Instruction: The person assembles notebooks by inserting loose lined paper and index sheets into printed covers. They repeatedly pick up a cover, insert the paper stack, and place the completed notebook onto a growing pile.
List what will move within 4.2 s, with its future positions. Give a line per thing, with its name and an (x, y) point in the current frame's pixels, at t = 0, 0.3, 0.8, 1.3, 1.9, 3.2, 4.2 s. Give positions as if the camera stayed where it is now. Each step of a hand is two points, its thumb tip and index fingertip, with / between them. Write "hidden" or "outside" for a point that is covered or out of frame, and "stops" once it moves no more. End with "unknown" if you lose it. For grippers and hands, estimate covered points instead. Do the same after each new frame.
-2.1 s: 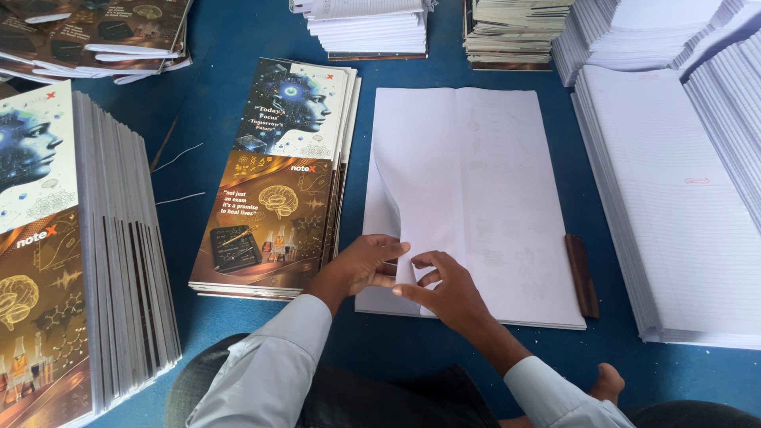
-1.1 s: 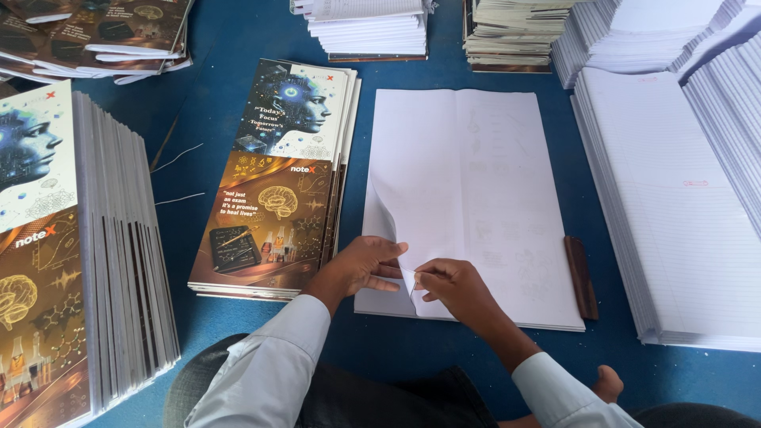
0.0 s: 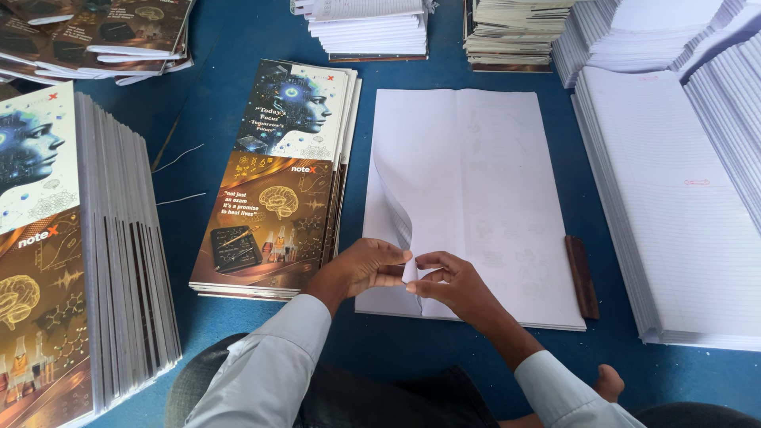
left hand: (409, 252)/(407, 258) (410, 253)/(406, 258) (410, 254)/(404, 259) (410, 255)/(403, 258) (408, 258)/(406, 257) (413, 264)/(398, 249) (393, 224)/(378, 217)
right hand: (409, 288)/(419, 265) (409, 290)/(418, 264) (411, 290)/(416, 266) (414, 289)/(416, 268) (421, 281)/(421, 282) (425, 263)/(418, 273) (428, 270)/(422, 283)

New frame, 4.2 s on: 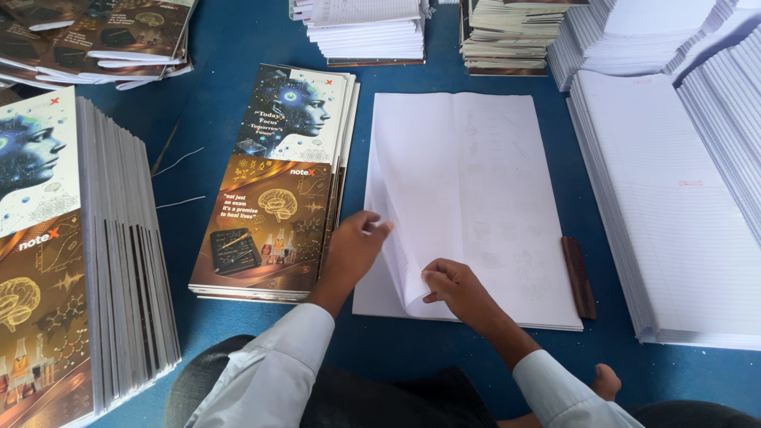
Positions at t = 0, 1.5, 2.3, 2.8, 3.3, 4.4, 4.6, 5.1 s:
folded bundle of lined paper: (672, 194) (672, 194) (676, 192) (660, 195) (650, 196) (660, 186) (626, 178) (540, 180)
left hand: (391, 227)/(376, 220) (390, 246)/(385, 247) (392, 245)/(391, 245) (392, 246)/(390, 244) (392, 244)/(391, 243) (391, 243)/(389, 238) stops
right hand: (426, 272)/(419, 284) (613, 222)/(633, 211) (612, 239)/(631, 228) (642, 236)/(703, 252) (646, 236)/(717, 249) (703, 207)/(711, 198) (664, 192)/(666, 181) (572, 192)/(572, 187)

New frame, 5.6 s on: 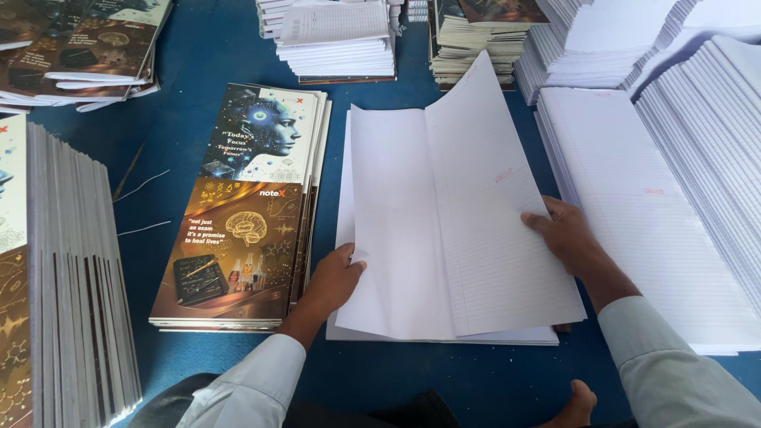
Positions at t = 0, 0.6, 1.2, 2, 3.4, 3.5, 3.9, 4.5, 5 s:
white index sheet: (428, 218) (427, 219) (427, 218) (423, 220) (481, 214) stops
folded bundle of lined paper: (493, 202) (489, 208) (488, 209) (482, 214) (529, 284) (527, 284) (535, 283) (490, 218) (486, 221)
left hand: (363, 263)/(362, 254) (363, 262)/(361, 251) (363, 263)/(361, 254) (387, 251)/(382, 260) (526, 257)/(521, 249) (528, 261)/(522, 251) (531, 273)/(528, 268) (516, 270)/(515, 266) (431, 229)/(421, 226)
right hand: (525, 215)/(529, 209) (520, 221)/(526, 218) (519, 221)/(526, 221) (515, 226)/(520, 225) (525, 237)/(519, 238) (525, 236)/(517, 240) (546, 204)/(520, 221) (517, 238)/(513, 242) (521, 238)/(517, 244)

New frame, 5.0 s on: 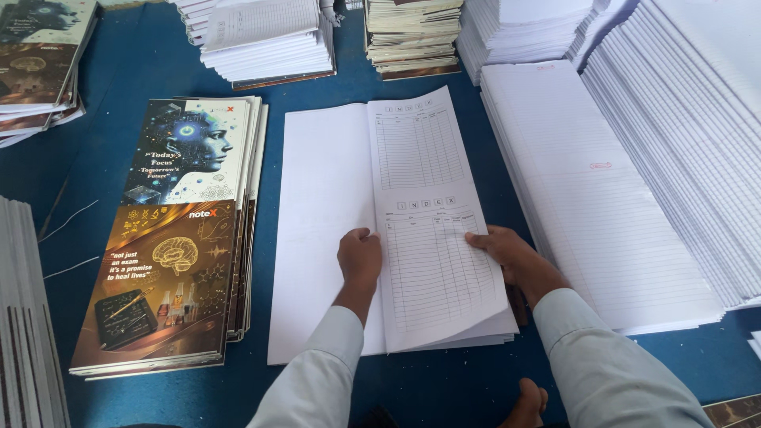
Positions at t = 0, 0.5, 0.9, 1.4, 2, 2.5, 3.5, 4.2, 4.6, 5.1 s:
white index sheet: (430, 216) (432, 213) (430, 212) (430, 210) (430, 210) (430, 211) (419, 221) (408, 230) (407, 229) (408, 222)
folded bundle of lined paper: (433, 219) (432, 216) (430, 214) (430, 212) (433, 213) (433, 213) (421, 224) (408, 233) (407, 232) (410, 225)
left hand: (376, 233)/(367, 230) (400, 252)/(399, 253) (416, 273)/(412, 271) (415, 269)/(415, 266) (414, 265)/(416, 261) (412, 269)/(412, 267) (392, 278)/(391, 276) (370, 287)/(368, 281) (367, 281)/(367, 281) (300, 263)/(295, 261)
right hand: (469, 233)/(469, 238) (470, 230)/(465, 238) (471, 229)/(470, 237) (476, 214)/(481, 230) (495, 201)/(467, 210) (494, 193)/(456, 225) (459, 259)/(461, 261) (437, 278)/(444, 270) (439, 274)/(442, 262) (439, 265)/(441, 250)

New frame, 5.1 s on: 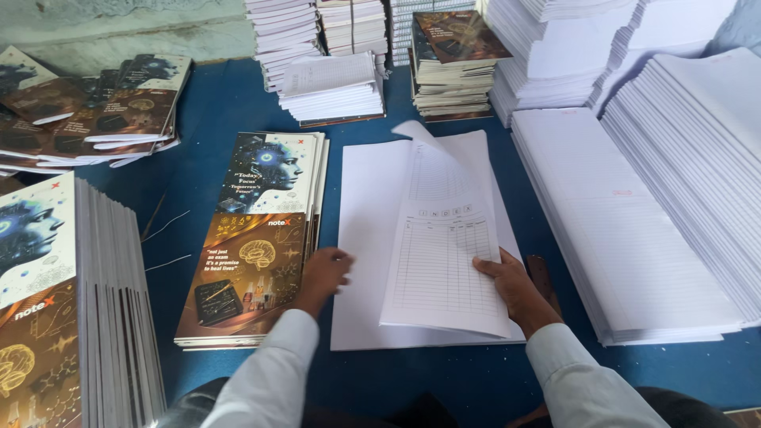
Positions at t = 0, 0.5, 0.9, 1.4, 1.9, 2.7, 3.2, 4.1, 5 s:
printed noteX notebook cover: (258, 222) (253, 218) (269, 219) (283, 214) (333, 215) (377, 240) (374, 237) (395, 211) (381, 217)
left hand: (354, 259)/(348, 259) (302, 281)/(258, 258) (314, 278)/(293, 272) (311, 246)/(310, 253) (353, 253)/(352, 257) (372, 265)/(359, 258) (365, 264)/(336, 264) (340, 235)/(356, 236) (315, 228)/(329, 226)
right hand: (475, 261)/(475, 251) (470, 267)/(469, 261) (469, 266)/(470, 259) (468, 259)/(469, 248) (474, 252)/(475, 240) (454, 260)/(452, 252) (451, 259)/(448, 249) (437, 257)/(429, 238) (435, 264)/(425, 255)

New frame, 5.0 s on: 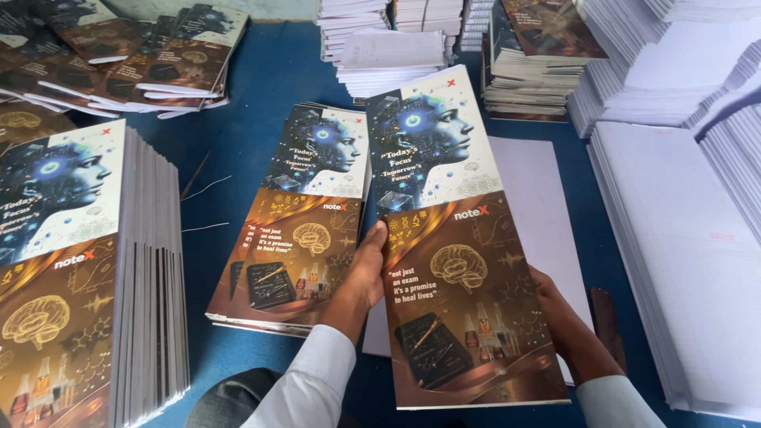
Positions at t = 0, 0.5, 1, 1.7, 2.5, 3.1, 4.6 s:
printed noteX notebook cover: (452, 222) (447, 223) (446, 222) (444, 221) (442, 220) (440, 222) (444, 268)
left hand: (379, 223)/(389, 221) (374, 219)/(392, 222) (372, 218)/(393, 220) (371, 218)/(390, 221) (371, 218)/(387, 220) (384, 223)/(392, 222) (401, 258)/(405, 255)
right hand: (506, 284)/(493, 271) (505, 287)/(493, 276) (506, 288)/(494, 281) (505, 291)/(493, 280) (498, 294)/(485, 285) (494, 298)/(483, 281) (486, 295)/(488, 279)

